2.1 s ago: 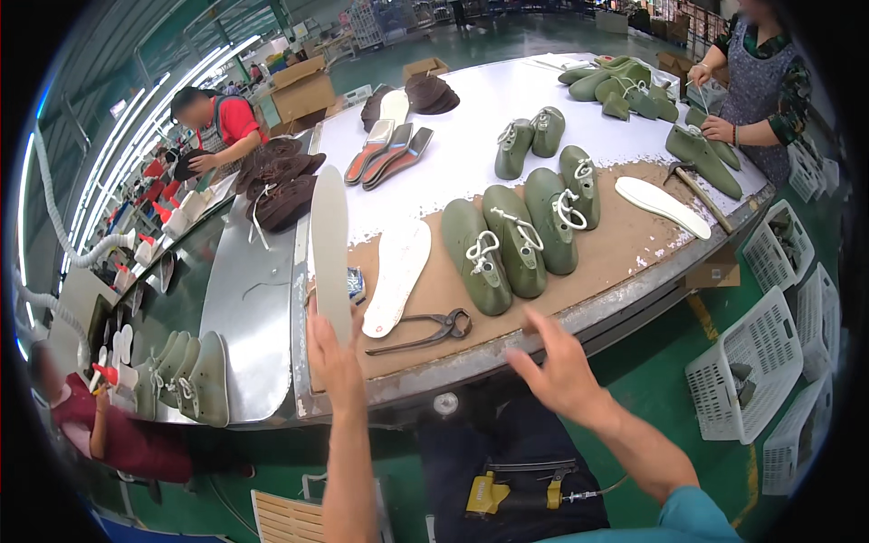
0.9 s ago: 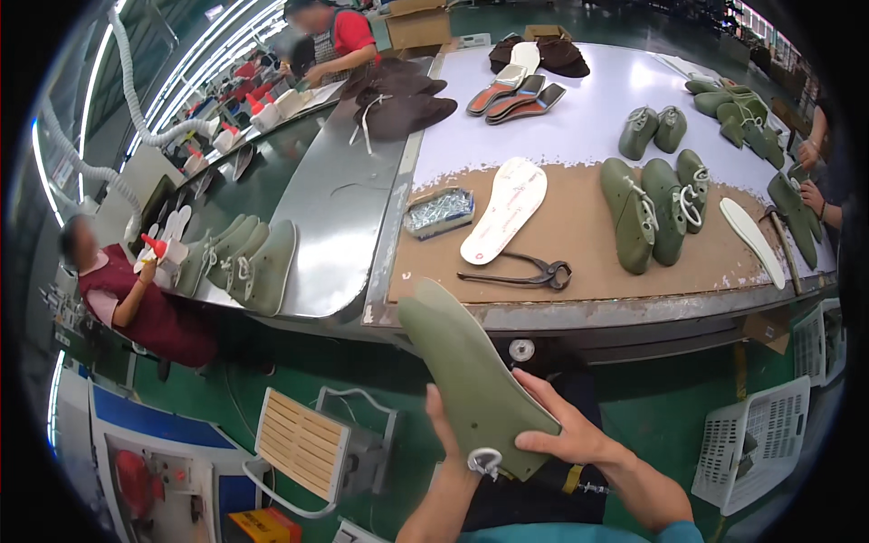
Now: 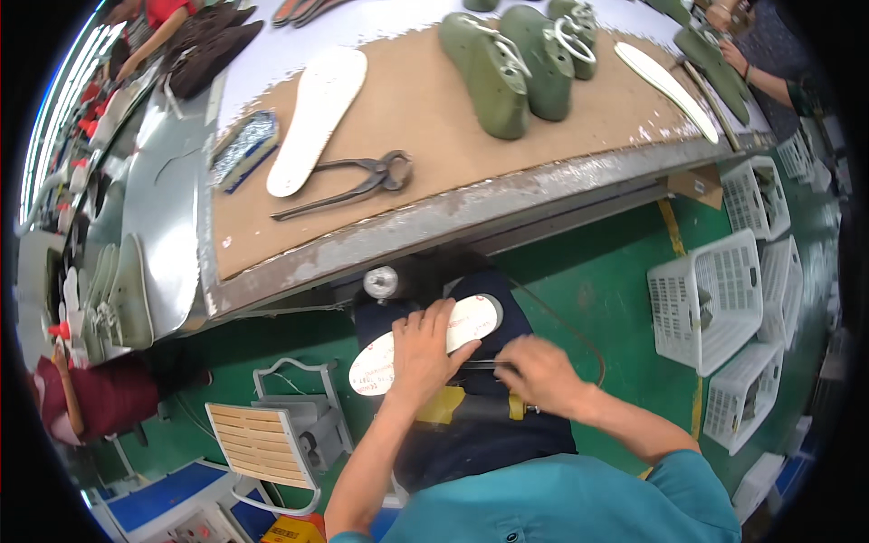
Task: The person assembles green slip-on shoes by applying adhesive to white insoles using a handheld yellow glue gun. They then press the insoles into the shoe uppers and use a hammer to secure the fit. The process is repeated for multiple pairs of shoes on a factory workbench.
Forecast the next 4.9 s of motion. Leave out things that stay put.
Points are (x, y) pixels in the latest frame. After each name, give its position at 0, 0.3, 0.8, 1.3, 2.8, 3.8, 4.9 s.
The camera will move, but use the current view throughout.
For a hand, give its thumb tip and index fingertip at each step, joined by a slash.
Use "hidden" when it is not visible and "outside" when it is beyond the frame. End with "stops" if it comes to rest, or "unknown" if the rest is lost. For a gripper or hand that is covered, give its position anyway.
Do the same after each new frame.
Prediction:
green shoe last: (462, 339) hidden hidden hidden hidden (166, 405) (132, 284)
green shoe last: (485, 75) (485, 75) (485, 75) (485, 75) (485, 75) (485, 75) (468, 66)
white insole: (425, 345) (429, 339) (426, 345) (429, 347) (417, 342) (158, 418) hidden
yellow pneumatic gun: (468, 402) (473, 400) (552, 382) (533, 368) (419, 405) (488, 387) (489, 394)
left hand: (473, 345)/(450, 301) (474, 341)/(455, 297) (465, 351)/(448, 304) (471, 350)/(456, 305) (415, 389)/(373, 366) (167, 398)/(155, 362) (304, 204)/(286, 178)
right hand: (501, 376)/(502, 360) (477, 420)/(456, 392) (561, 412)/(549, 371) (538, 409)/(536, 352) (435, 442)/(440, 388) (490, 418)/(489, 379) (485, 86)/(501, 50)

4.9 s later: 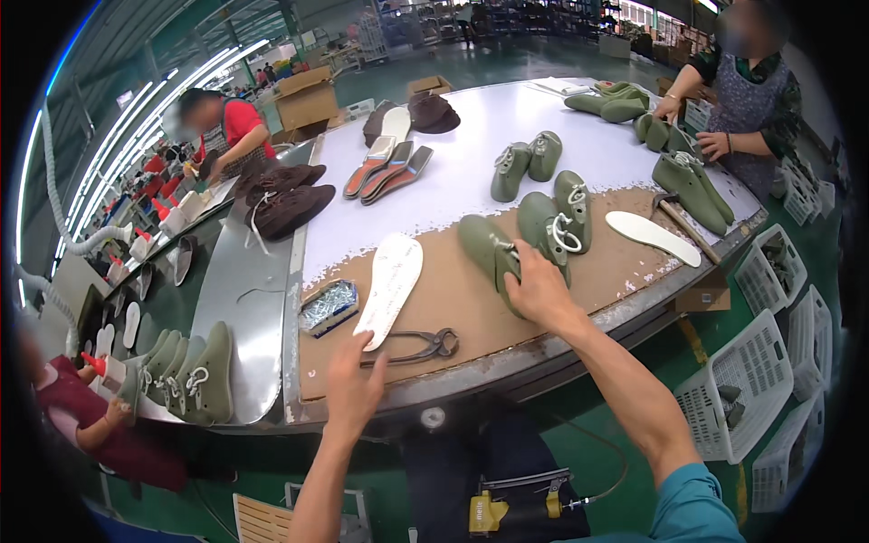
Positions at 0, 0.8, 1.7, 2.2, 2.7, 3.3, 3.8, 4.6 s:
green shoe last: (494, 261) (485, 299) (477, 303) (477, 303) (452, 309) (423, 444) (447, 478) (465, 477)
white insole: (654, 238) (626, 238) (621, 237) (643, 221) (645, 223) (432, 416) (430, 470) (464, 464)
left hand: (378, 359)/(366, 338) (525, 308)/(462, 270) (486, 321)/(457, 280) (486, 315)/(456, 276) (447, 323)/(435, 287) (429, 477)/(402, 472) (481, 482)/(460, 443) (492, 478)/(483, 439)
right hand: (506, 276)/(517, 243) (651, 262)/(660, 247) (639, 260)/(649, 265) (663, 251)/(662, 236) (644, 257)/(655, 246) (472, 478)/(457, 431) (478, 473)/(455, 458) (517, 529)/(514, 509)

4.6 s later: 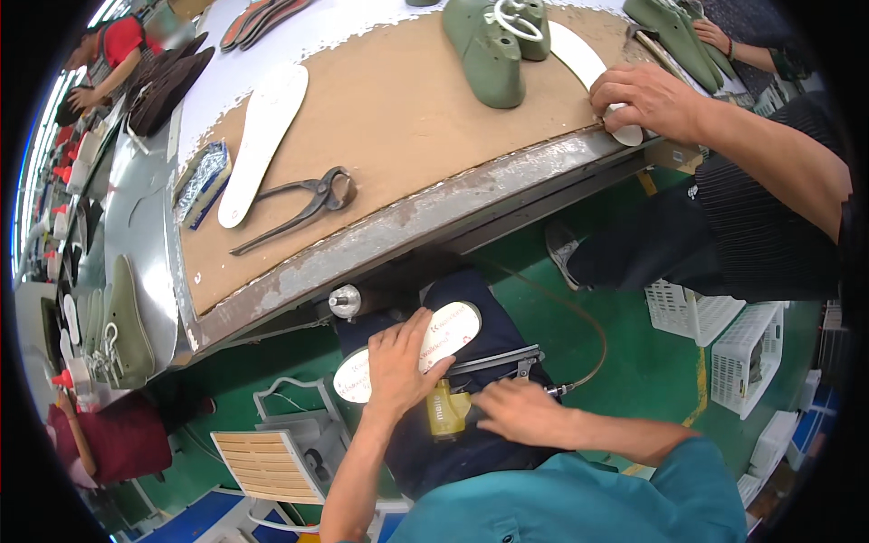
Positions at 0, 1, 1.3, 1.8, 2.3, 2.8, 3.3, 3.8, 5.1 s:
green shoe last: (414, 364) hidden hidden hidden (390, 336) (395, 341) (400, 347) (406, 354) (127, 284)
white insole: (263, 143) (263, 143) (263, 143) (263, 143) (263, 143) (263, 143) (263, 143) (263, 143) (273, 116)
yellow pneumatic gun: (478, 400) (506, 377) (491, 377) (468, 390) (408, 412) (398, 413) (414, 399) (477, 413) (485, 433)
left hand: (447, 361)/(427, 312) (444, 363)/(431, 314) (446, 362)/(433, 314) (445, 364)/(433, 318) (394, 395)/(362, 360) (392, 388)/(352, 356) (400, 388)/(356, 354) (417, 396)/(371, 334) (286, 179)/(251, 184)
right hand: (486, 425)/(479, 400) (510, 426)/(513, 354) (495, 428)/(500, 356) (475, 436)/(482, 367) (431, 452)/(427, 391) (427, 454)/(416, 389) (437, 446)/(439, 377) (483, 452)/(490, 385) (499, 332)/(499, 292)

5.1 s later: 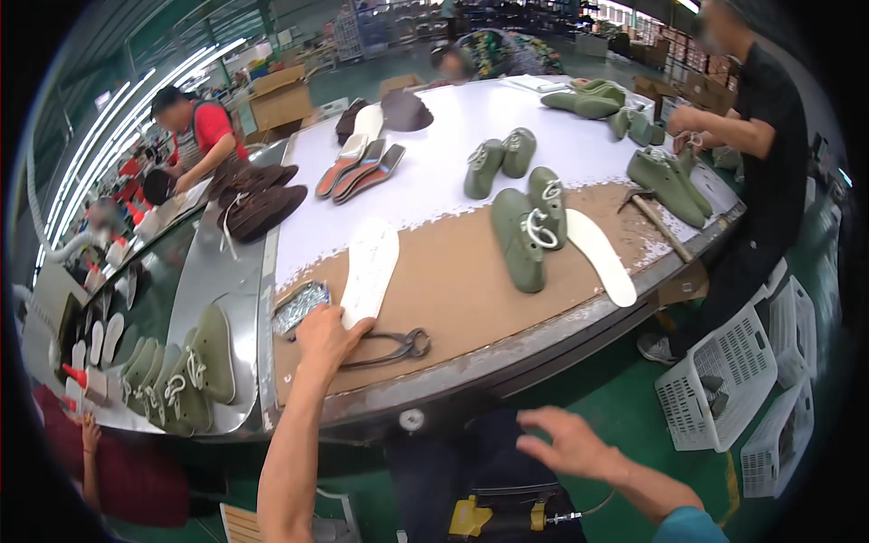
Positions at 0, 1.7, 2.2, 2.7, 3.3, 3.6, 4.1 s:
green shoe last: (519, 239) (511, 348) (524, 367) (532, 365) (501, 394) (464, 427) (420, 446)
white insole: (368, 274) (464, 407) (480, 380) (473, 377) (413, 432) (389, 476) (360, 496)
left hand: (372, 324)/(340, 319) (459, 414)/(456, 392) (490, 375)/(519, 360) (505, 388)/(523, 364) (480, 464)/(471, 404) (459, 497)/(442, 442) (431, 505)/(408, 454)
right hand: (520, 446)/(522, 420) (534, 410)/(536, 351) (555, 433)/(561, 377) (553, 446)/(562, 393) (545, 497)/(541, 435) (532, 514)/(524, 448) (489, 513)/(482, 445)

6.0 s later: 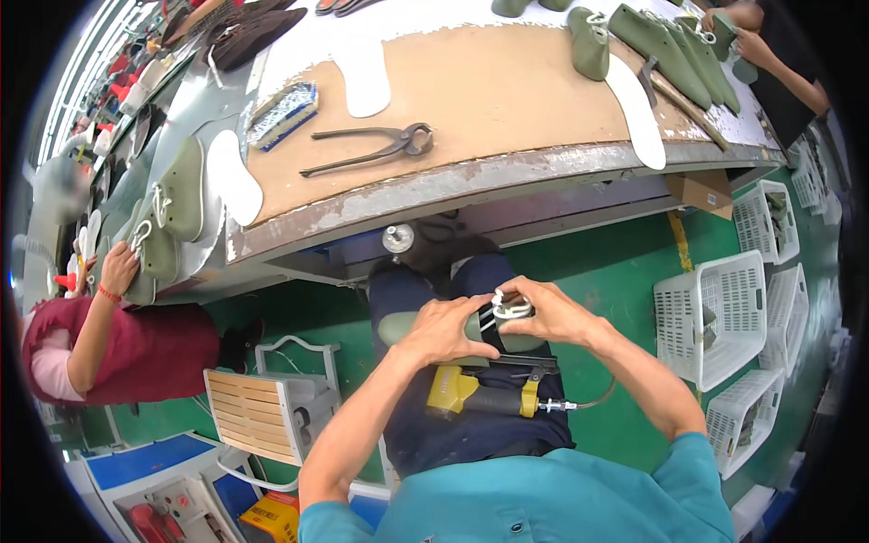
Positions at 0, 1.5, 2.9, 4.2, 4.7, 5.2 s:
green shoe last: (455, 330) (460, 327) (435, 334) (405, 340) (404, 345) (401, 348)
metal pincers: (377, 147) (377, 147) (377, 147) (427, 234) (428, 280) (408, 289)
left hand: (494, 356)/(488, 297) (470, 347)/(465, 306) (461, 349)/(451, 312) (419, 350)/(401, 327) (420, 354)/(407, 329) (427, 353)/(409, 333)
right hand: (503, 331)/(498, 292) (505, 319)/(502, 296) (476, 341)/(472, 314) (455, 191)/(411, 211) (427, 272)/(437, 253) (418, 286)/(431, 272)

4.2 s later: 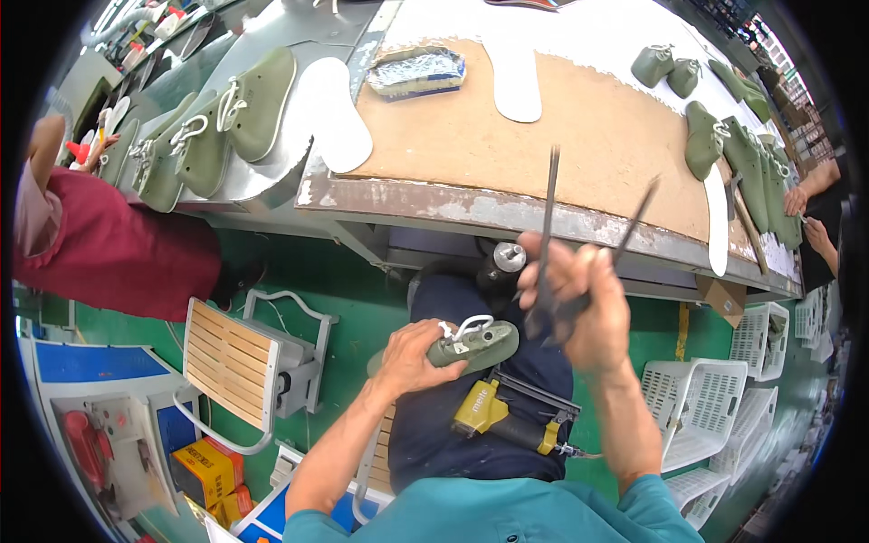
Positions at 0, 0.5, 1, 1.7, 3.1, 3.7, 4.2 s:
green shoe last: (448, 349) (446, 354) (441, 356) (437, 358) (451, 365) (441, 366) (468, 386)
white insole: (334, 114) (334, 114) (334, 114) (334, 114) (377, 342) (409, 322) (456, 329)
metal pincers: (570, 271) (534, 310) (534, 319) (607, 101) stops
left hand: (459, 363)/(449, 334) (459, 367)/(455, 339) (466, 368)/(456, 343) (442, 340)/(440, 334) (378, 355)/(373, 315) (387, 339)/(428, 323) (417, 352)/(457, 337)
right hand: (609, 243)/(551, 240) (529, 299)/(544, 284) (533, 314)/(547, 304) (482, 381)/(472, 331) (507, 436)/(501, 361) (478, 450)/(470, 388) (482, 417)/(468, 372)

